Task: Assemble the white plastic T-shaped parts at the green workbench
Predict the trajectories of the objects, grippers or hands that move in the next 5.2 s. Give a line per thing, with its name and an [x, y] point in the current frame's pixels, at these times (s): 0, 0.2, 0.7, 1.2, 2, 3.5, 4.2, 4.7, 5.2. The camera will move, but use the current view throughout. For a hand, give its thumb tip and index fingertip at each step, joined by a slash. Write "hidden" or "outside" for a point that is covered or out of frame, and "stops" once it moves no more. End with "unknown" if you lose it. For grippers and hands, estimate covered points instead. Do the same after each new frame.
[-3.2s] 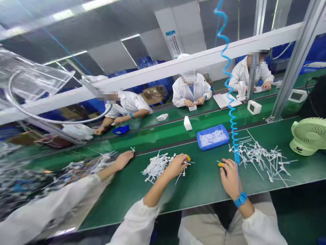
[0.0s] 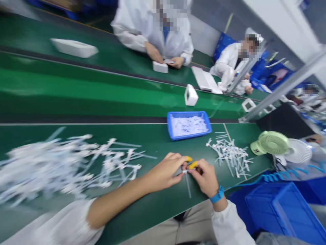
white plastic T-shaped part: [186, 175] [186, 173] [186, 174] [187, 175] [187, 174] [188, 174] [187, 176] [189, 171] [195, 164]
left hand: [181, 173]/[186, 169] [182, 170]/[188, 165] [182, 172]/[187, 167] [183, 174]/[187, 168] [186, 171]/[184, 170] [189, 172]/[190, 162] [189, 174]/[189, 165] [190, 175]/[191, 164] [199, 164]/[192, 162]
right hand: [189, 168]/[189, 171] [186, 169]/[189, 169] [189, 169]/[190, 170] [189, 170]/[191, 171] [189, 170]/[190, 173] [188, 170]/[188, 174] [187, 171]/[187, 178] unknown

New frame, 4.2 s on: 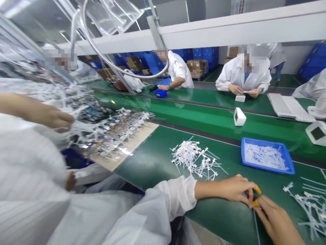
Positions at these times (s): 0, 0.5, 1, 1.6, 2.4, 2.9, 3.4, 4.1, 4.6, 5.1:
white plastic T-shaped part: [254, 211] [257, 207] [267, 203] [272, 217] [271, 210] hidden hidden hidden hidden hidden
bunch of white plastic T-shaped parts: [313, 208] [313, 208] [313, 208] [313, 208] [313, 208] [313, 208] outside outside outside outside
left hand: [257, 210]/[258, 199] [258, 213]/[260, 199] [274, 205]/[264, 198] [271, 211]/[268, 209] [270, 205]/[265, 204] [295, 212]/[289, 180] [317, 237]/[314, 195] outside/[325, 209] outside outside

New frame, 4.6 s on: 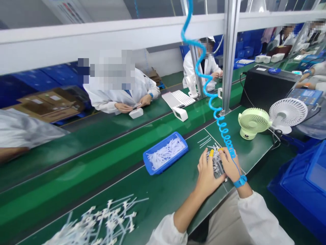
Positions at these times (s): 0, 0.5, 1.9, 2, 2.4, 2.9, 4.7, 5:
bunch of white plastic T-shaped parts: [216, 160] [216, 158] [219, 162] [218, 163] [216, 162] [205, 176] [167, 179] [167, 178]
left hand: [224, 174]/[214, 151] [221, 169]/[215, 148] [222, 168]/[221, 157] [221, 167]/[221, 157] [218, 165]/[219, 155] [209, 180]/[209, 170] [157, 179]/[170, 165] unknown
right hand: [221, 150]/[217, 153] [218, 150]/[217, 147] [224, 147]/[224, 137] [229, 146]/[226, 138] [240, 146]/[232, 143] [228, 150]/[225, 148] [198, 172]/[195, 170] [197, 174]/[194, 172]

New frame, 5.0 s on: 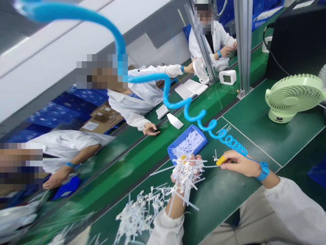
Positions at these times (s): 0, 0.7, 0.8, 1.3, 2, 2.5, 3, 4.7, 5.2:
bunch of white plastic T-shaped parts: [190, 173] [188, 170] [192, 174] [206, 177] [203, 180] [133, 219] outside [150, 129] [175, 116]
right hand: [220, 168]/[217, 165] [221, 155]/[217, 153] [219, 158]/[215, 156] [220, 158]/[217, 157] [220, 161]/[213, 150] [200, 160]/[191, 137] [187, 166]/[181, 149] [178, 114]/[181, 116] [191, 113]/[193, 111]

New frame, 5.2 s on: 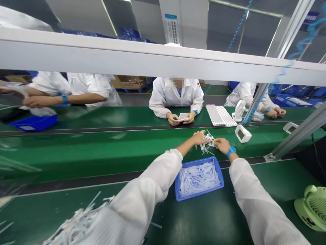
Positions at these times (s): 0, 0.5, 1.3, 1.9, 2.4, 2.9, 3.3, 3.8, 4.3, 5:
bunch of white plastic T-shaped parts: [207, 142] [234, 166] stops
white plastic T-shaped part: hidden hidden hidden [114, 218] [129, 225] outside outside outside [187, 239] [190, 236]
white plastic T-shaped part: hidden hidden hidden hidden [129, 233] outside outside [196, 239] stops
short translucent plastic tube: hidden hidden hidden hidden hidden hidden hidden hidden [204, 170] [194, 225]
left hand: [209, 143]/[205, 132] [196, 140]/[198, 134] [146, 225]/[150, 204] [120, 217]/[126, 206] [134, 228]/[142, 214] outside [194, 244]/[200, 230] outside/[195, 226] [186, 232]/[191, 230] [191, 226]/[189, 221]
right hand: [212, 142]/[214, 140] [237, 155]/[235, 154] [246, 180]/[243, 175] [246, 178]/[244, 174] [247, 178]/[244, 174] [247, 179]/[243, 175] [238, 182]/[234, 174] [207, 180]/[201, 175] [208, 168]/[204, 169] [193, 224]/[196, 219]

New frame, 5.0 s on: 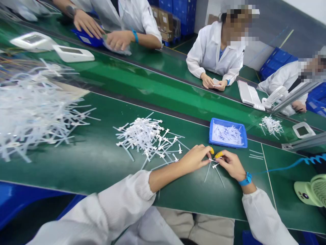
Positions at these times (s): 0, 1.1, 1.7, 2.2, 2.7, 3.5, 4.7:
left hand: [211, 161]/[211, 157] [210, 162]/[210, 158] [212, 162]/[210, 157] [211, 160]/[213, 156] [208, 158]/[211, 154] [210, 159]/[211, 155] [214, 171]/[214, 168]
right hand: [215, 159]/[215, 159] [213, 160]/[215, 157] [214, 159]/[216, 159] [213, 159]/[213, 162] [213, 159]/[213, 165] [214, 161]/[212, 164] [234, 142]/[233, 143]

